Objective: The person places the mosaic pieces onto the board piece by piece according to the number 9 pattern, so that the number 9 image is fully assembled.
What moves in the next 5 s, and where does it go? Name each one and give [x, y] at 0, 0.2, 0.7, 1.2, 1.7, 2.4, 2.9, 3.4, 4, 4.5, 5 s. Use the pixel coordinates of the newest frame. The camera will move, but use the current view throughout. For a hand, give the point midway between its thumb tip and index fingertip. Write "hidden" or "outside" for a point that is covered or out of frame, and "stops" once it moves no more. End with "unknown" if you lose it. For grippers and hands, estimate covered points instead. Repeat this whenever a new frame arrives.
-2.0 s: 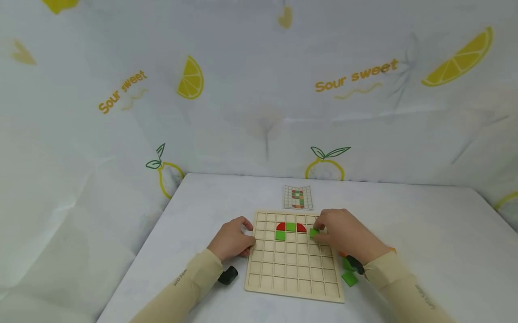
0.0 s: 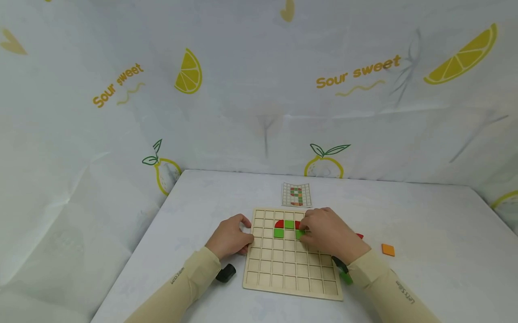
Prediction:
red quarter-circle tile: [359, 236] [359, 236] [359, 236] [359, 236] [354, 235] [351, 234] [351, 233] [351, 234] [335, 231] [300, 230] [281, 239]
right hand: [308, 236] [313, 231] [352, 228] [376, 243] [361, 241] [359, 240] [359, 240] [363, 241] [344, 236] [309, 237] [290, 244]

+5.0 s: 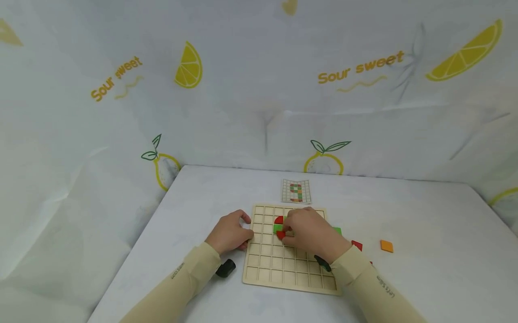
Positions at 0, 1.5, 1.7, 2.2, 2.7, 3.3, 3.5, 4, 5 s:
green square tile: [338, 231] [338, 231] [338, 231] [338, 231] [338, 231] [337, 231] [337, 231] [339, 231] [311, 231]
right hand: [291, 240] [290, 245] [290, 245] [307, 237] [350, 234] [349, 235] [349, 235] [350, 235] [322, 235]

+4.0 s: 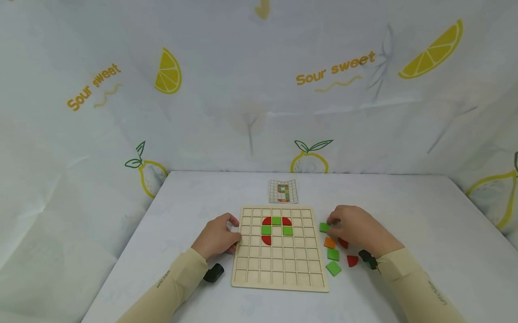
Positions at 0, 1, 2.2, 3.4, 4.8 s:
green square tile: [325, 228] [296, 230] [276, 239] stops
right hand: [335, 231] [307, 234] [290, 243] [296, 238] [380, 244]

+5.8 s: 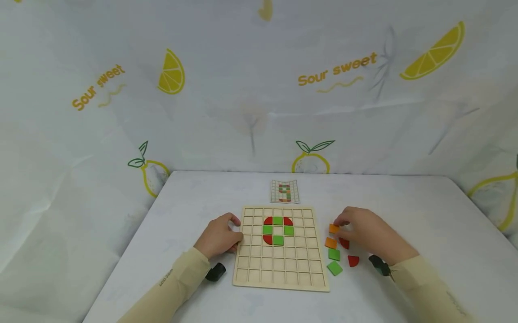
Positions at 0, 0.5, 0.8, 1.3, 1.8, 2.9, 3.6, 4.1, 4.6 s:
orange square tile: [333, 229] [307, 230] [299, 232] [291, 237] stops
right hand: [341, 235] [313, 234] [305, 237] [298, 241] [297, 243] [298, 243] [301, 238] [332, 244] [348, 259]

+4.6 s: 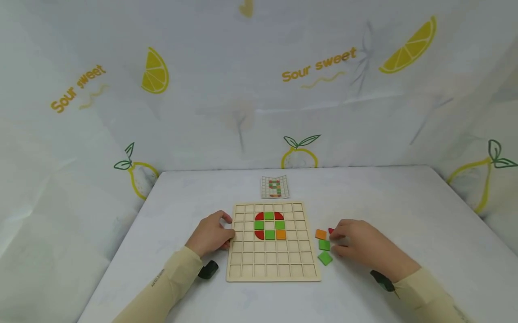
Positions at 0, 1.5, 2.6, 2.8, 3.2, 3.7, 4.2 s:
green square tile: [324, 245] [317, 236] [282, 242] stops
right hand: [338, 249] [328, 240] [293, 244] stops

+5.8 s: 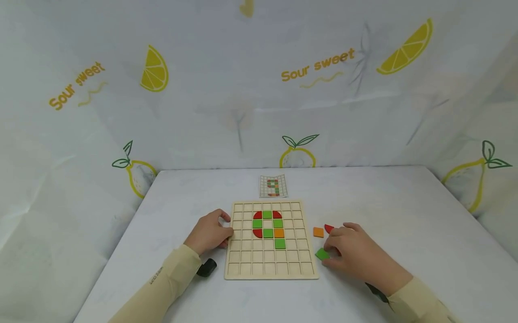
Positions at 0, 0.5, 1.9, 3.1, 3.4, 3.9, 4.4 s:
green square tile: [322, 255] [322, 249] [284, 252] [281, 255] stops
right hand: [332, 262] [332, 256] [294, 256] [293, 258] [293, 257] [329, 248] [354, 257]

